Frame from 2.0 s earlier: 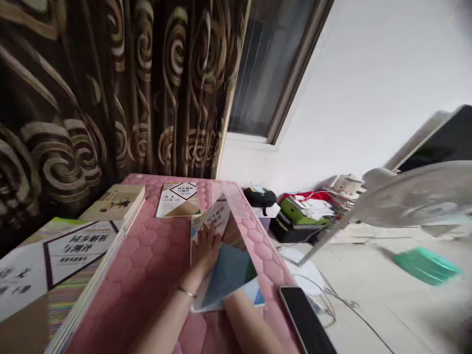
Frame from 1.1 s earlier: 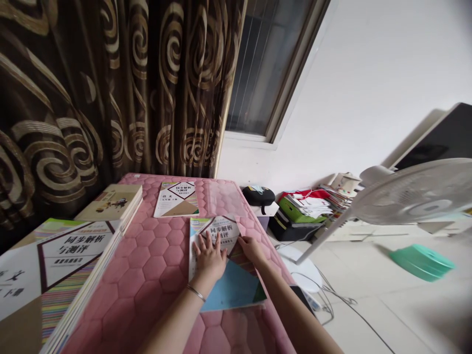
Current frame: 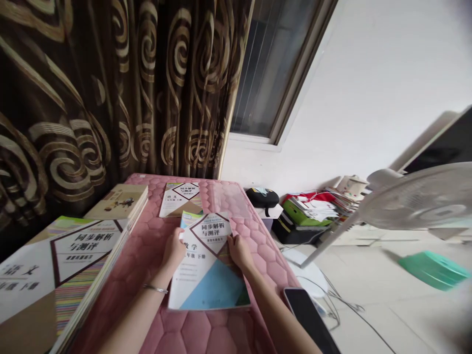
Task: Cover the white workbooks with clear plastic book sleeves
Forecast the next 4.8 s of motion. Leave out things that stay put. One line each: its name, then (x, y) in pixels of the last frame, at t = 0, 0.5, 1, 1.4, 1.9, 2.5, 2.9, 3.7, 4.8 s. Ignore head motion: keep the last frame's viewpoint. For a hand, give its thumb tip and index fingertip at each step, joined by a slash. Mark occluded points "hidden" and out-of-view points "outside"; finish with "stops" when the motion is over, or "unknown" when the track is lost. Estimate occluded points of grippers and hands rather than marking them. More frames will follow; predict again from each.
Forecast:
white and blue math workbook: (209, 259) (199, 264) (200, 264) (199, 266) stops
clear plastic book sleeve: (214, 261) (204, 265) (204, 266) stops
left hand: (178, 241)/(183, 232) (167, 246)/(172, 238) (206, 250)/(210, 237) (189, 247)/(186, 233) (191, 245)/(186, 232) (190, 230)/(192, 220) (188, 277)/(188, 256) (210, 269)/(209, 252) (187, 259)/(187, 243)
right hand: (230, 237)/(230, 242) (223, 242)/(220, 237) (223, 243)/(220, 238) (224, 244)/(219, 239) (205, 232)/(211, 223) (207, 233)/(212, 224) (207, 233)/(212, 223) (213, 286)/(211, 266) (212, 252)/(216, 239)

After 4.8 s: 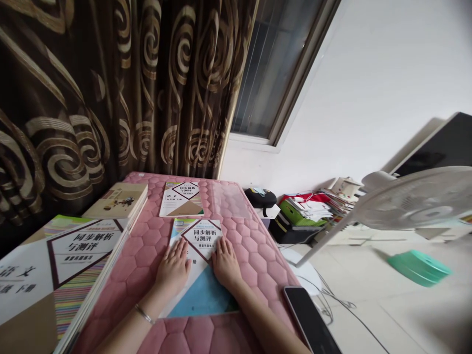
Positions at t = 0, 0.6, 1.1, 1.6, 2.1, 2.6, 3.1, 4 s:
white and blue math workbook: (198, 265) (199, 265) (203, 263) (208, 201) (199, 262) (196, 270) stops
clear plastic book sleeve: (202, 266) (204, 266) (207, 264) (212, 203) (203, 262) (200, 270) (200, 270) (197, 257)
left hand: (189, 259)/(188, 243) (188, 259)/(188, 242) (184, 249)/(190, 234) (185, 191)/(195, 181) (150, 293)/(165, 284) (138, 310)/(163, 295) (145, 301)/(161, 290) (186, 315)/(196, 292)
right hand: (214, 252)/(218, 239) (223, 254)/(224, 255) (220, 249)/(218, 250) (233, 209)/(226, 204) (218, 293)/(207, 284) (224, 307)/(215, 294) (236, 299)/(226, 298) (222, 256)/(221, 263)

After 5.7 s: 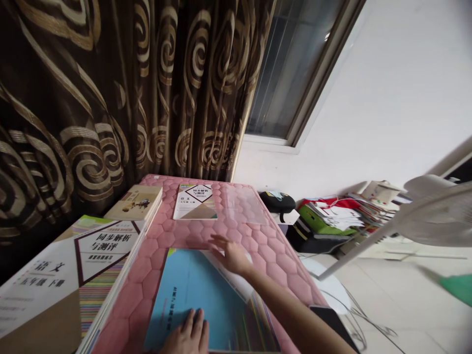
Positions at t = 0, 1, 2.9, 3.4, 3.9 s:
white and blue math workbook: (209, 300) (208, 295) (212, 288) (210, 293) (210, 292)
clear plastic book sleeve: (214, 275) (211, 286) (214, 240) (209, 236) (210, 237)
left hand: (197, 340)/(209, 324) (188, 337)/(205, 329) (183, 223)/(182, 227) (181, 243)/(177, 229) (180, 247)/(179, 232)
right hand: (212, 249)/(205, 243) (235, 349)/(222, 337) (187, 276)/(183, 249) (187, 278)/(181, 254) (188, 276)/(182, 256)

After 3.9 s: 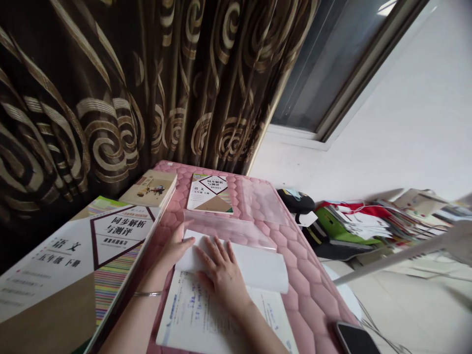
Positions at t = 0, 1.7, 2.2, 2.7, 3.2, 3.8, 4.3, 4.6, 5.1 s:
clear plastic book sleeve: (227, 231) (227, 213) stops
right hand: (203, 270)/(198, 248) (270, 240)/(273, 244) (272, 240)/(271, 243) (272, 240)/(272, 244) (271, 241)/(271, 244) (272, 239)/(270, 247) (275, 240)/(275, 244) (275, 239)/(276, 246) (270, 240)/(270, 248)

